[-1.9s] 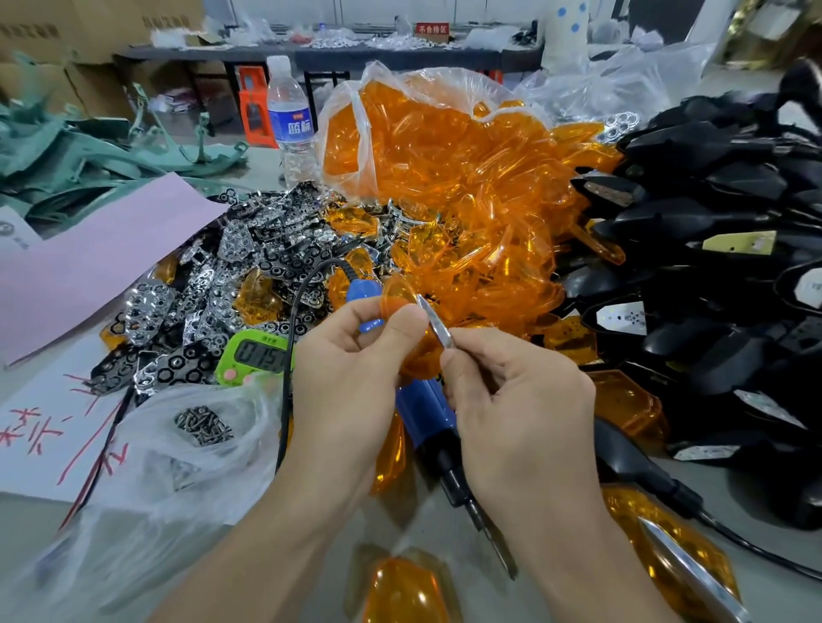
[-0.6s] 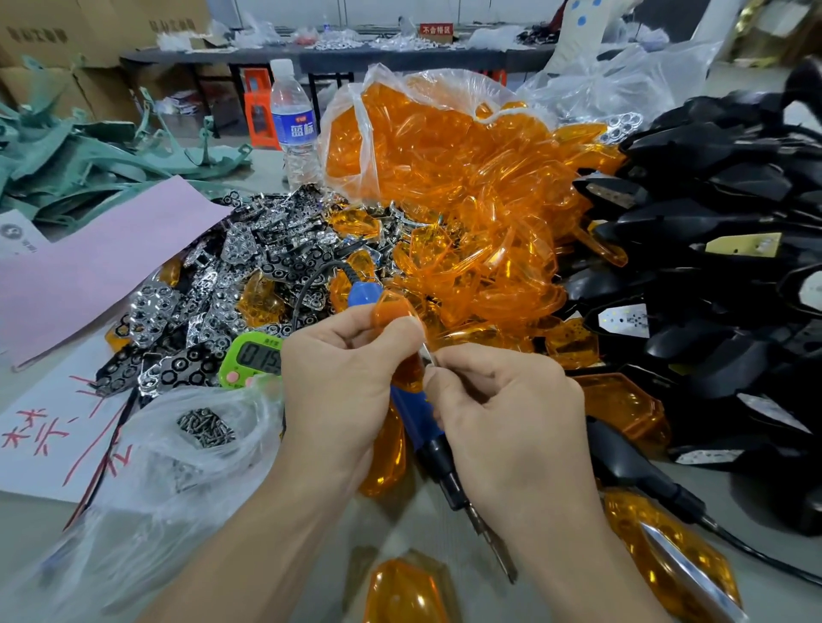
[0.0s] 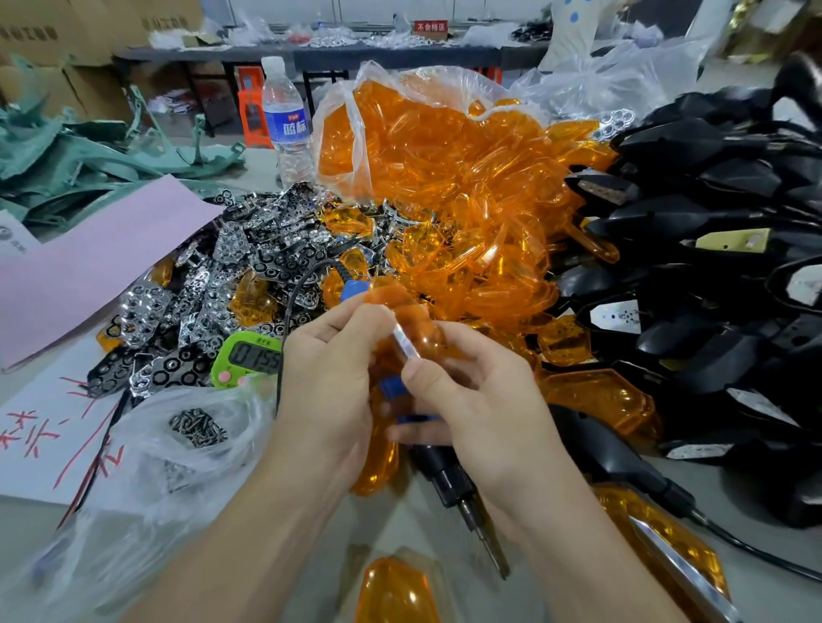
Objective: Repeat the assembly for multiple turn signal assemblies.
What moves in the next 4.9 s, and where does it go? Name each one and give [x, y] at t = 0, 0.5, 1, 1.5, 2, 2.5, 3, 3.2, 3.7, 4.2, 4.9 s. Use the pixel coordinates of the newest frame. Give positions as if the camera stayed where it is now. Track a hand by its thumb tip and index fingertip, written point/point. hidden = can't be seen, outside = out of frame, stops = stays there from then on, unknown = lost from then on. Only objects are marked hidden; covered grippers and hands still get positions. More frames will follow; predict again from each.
amber turn signal lens: [406, 329] [409, 314] [426, 321] [424, 318] [414, 328] [405, 331] [403, 360] [403, 364] [389, 330] [390, 336] [381, 336]
chrome trim strip: [406, 344] [422, 338] [429, 352] [427, 347] [424, 349] [402, 351] [391, 376] [393, 376] [395, 349] [390, 358] [366, 373]
left hand: [400, 312]/[417, 311] [419, 315]/[431, 289] [416, 338]/[430, 280] [418, 329]/[429, 274] [410, 321]/[418, 292] [394, 325]/[409, 307] [370, 324]/[352, 374] [366, 323]/[355, 372] [327, 298]/[332, 359] [331, 312]/[337, 366] [311, 314]/[342, 354]
right hand: [407, 359]/[401, 331] [419, 352]/[405, 326] [429, 375]/[435, 361] [434, 371]/[421, 362] [431, 363]/[415, 368] [401, 369]/[395, 383] [398, 373]/[391, 394] [396, 375]/[398, 399] [412, 359]/[427, 339] [409, 352]/[409, 369] [378, 371]/[407, 389]

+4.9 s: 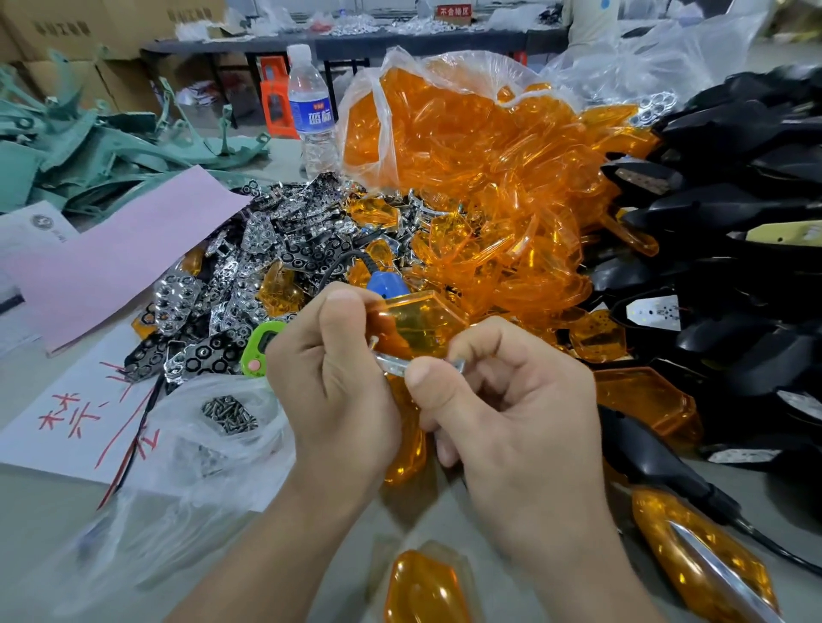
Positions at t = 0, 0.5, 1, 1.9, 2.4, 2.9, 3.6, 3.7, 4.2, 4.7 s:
amber turn signal lens: [414, 329] [414, 328] [425, 340] [437, 329] [454, 304] [446, 302] hidden hidden hidden hidden
chrome trim strip: [398, 366] [406, 356] [421, 350] [452, 340] [469, 313] hidden hidden hidden hidden hidden
black turn signal housing with white LED board and cable: [652, 312] [652, 312] [652, 312] [652, 312] [652, 312] [635, 303] [698, 55] [658, 8] [438, 94] [420, 283]
left hand: [341, 305]/[372, 346] [353, 297]/[351, 357] [371, 304]/[365, 356] [478, 339]/[452, 326] [453, 296]/[450, 292] [461, 295]/[489, 293] [745, 157]/[712, 111] [706, 76]/[666, 26] [440, 117]/[456, 108] [411, 249]/[462, 238]
right hand: [413, 365]/[441, 384] [431, 343]/[442, 376] [438, 340]/[454, 350] [492, 333]/[459, 338] [484, 302]/[469, 315] [666, 326]/[614, 293] [676, 87]/[704, 63] [621, 46]/[645, 20] [453, 160]/[437, 135] [424, 346]/[400, 321]

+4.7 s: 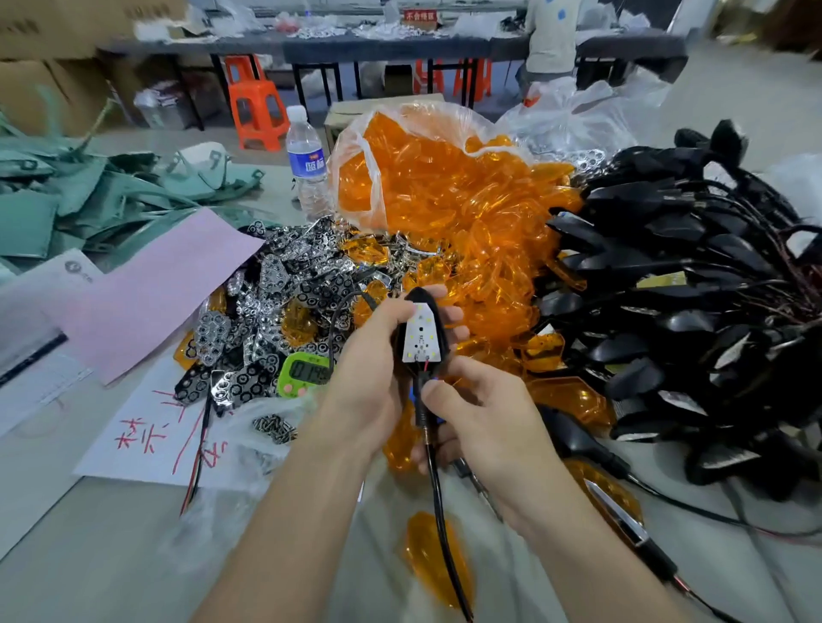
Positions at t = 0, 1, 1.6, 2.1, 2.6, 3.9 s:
black turn signal housing with white LED board and cable: [421, 337] [416, 398] [436, 420] [442, 416] [454, 396] [483, 349]
left hand: [412, 309]/[446, 299] [412, 370]/[435, 352] [419, 376]/[444, 364] [425, 371]/[448, 362] [438, 360]/[438, 328] [468, 311]/[485, 288]
right hand: [426, 378]/[412, 365] [406, 397]/[396, 386] [428, 432]/[400, 421] [447, 402]/[417, 411] [456, 381]/[429, 396] [486, 341]/[463, 375]

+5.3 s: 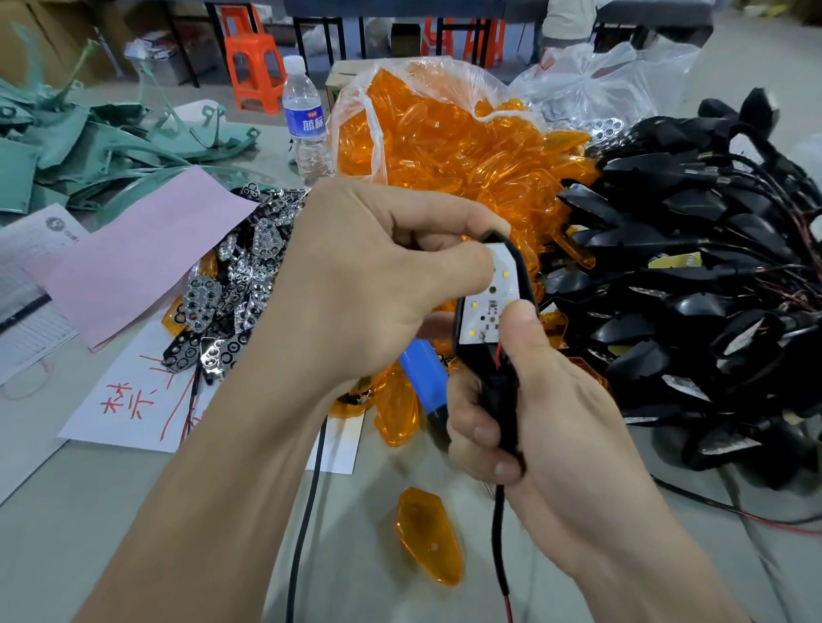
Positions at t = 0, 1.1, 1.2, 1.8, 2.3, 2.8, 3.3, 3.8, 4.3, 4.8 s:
black turn signal housing with white LED board and cable: [493, 302] [523, 309] [525, 308] [510, 322] [491, 335] [487, 336] [477, 346] [480, 354] [487, 339] [468, 347]
chrome multi-hole reflector plate: hidden hidden hidden hidden hidden [287, 253] [292, 250] [468, 338] [446, 322] [475, 335]
left hand: [499, 250]/[486, 248] [512, 264]/[536, 243] [512, 263]/[539, 245] [495, 262]/[495, 230] [308, 287]/[308, 279] [310, 275]/[308, 242] [284, 257]/[288, 243] [442, 343]/[449, 339] [425, 336]/[430, 332] [449, 330]/[463, 319]
right hand: [513, 305]/[421, 364] [516, 317]/[508, 391] [515, 314]/[502, 381] [501, 325]/[483, 386] [526, 321]/[457, 394] [533, 324]/[450, 376] [529, 331]/[437, 391] [509, 316]/[445, 365] [520, 321]/[457, 378] [492, 312]/[439, 345]

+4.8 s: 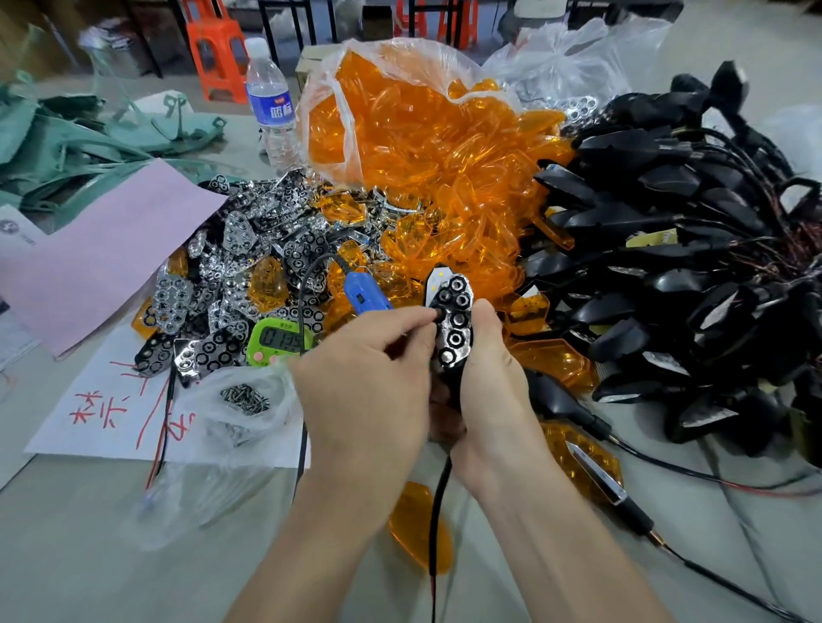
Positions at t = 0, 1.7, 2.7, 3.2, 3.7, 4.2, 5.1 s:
black turn signal housing with white LED board and cable: [447, 334] [462, 350] [454, 358] [441, 348] [443, 362] [434, 361] [452, 369]
chrome multi-hole reflector plate: [453, 321] [448, 315] [450, 324] [437, 327] [440, 348] [433, 342] [449, 347]
left hand: [426, 318]/[440, 305] [427, 320]/[430, 327] [421, 337]/[405, 372] [408, 252]/[454, 279] [452, 290]/[474, 278] [433, 286]/[458, 331] [440, 320]/[469, 300]
right hand: [470, 298]/[418, 333] [481, 319]/[432, 358] [491, 307]/[421, 368] [432, 324]/[411, 378] [435, 331]/[417, 397] [419, 326]/[392, 380] [448, 336]/[427, 405]

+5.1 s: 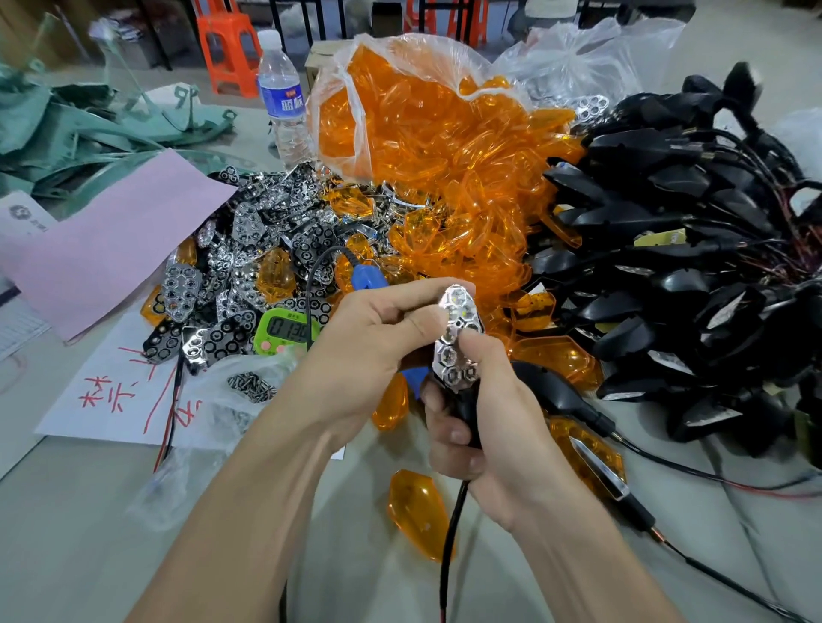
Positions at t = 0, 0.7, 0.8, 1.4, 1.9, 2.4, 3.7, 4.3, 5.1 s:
black turn signal housing with white LED board and cable: [459, 360] [465, 364] [465, 360] [449, 362] [449, 365] [449, 363] [447, 362] [452, 364] [488, 364]
chrome multi-hole reflector plate: [456, 338] [467, 339] [465, 335] [448, 344] [440, 348] [439, 345] [440, 339] [448, 343] [485, 347]
left hand: [448, 311]/[477, 292] [457, 342]/[492, 292] [460, 337]/[493, 295] [439, 283]/[481, 297] [438, 299]/[451, 286] [434, 298]/[448, 289] [439, 296]/[459, 306] [433, 307]/[460, 315] [451, 282]/[468, 289]
right hand: [455, 328]/[433, 394] [487, 313]/[433, 379] [477, 303]/[431, 374] [469, 317]/[418, 389] [476, 331]/[416, 375] [475, 324]/[416, 368] [457, 318]/[423, 384] [459, 328]/[435, 395] [481, 348]/[463, 400]

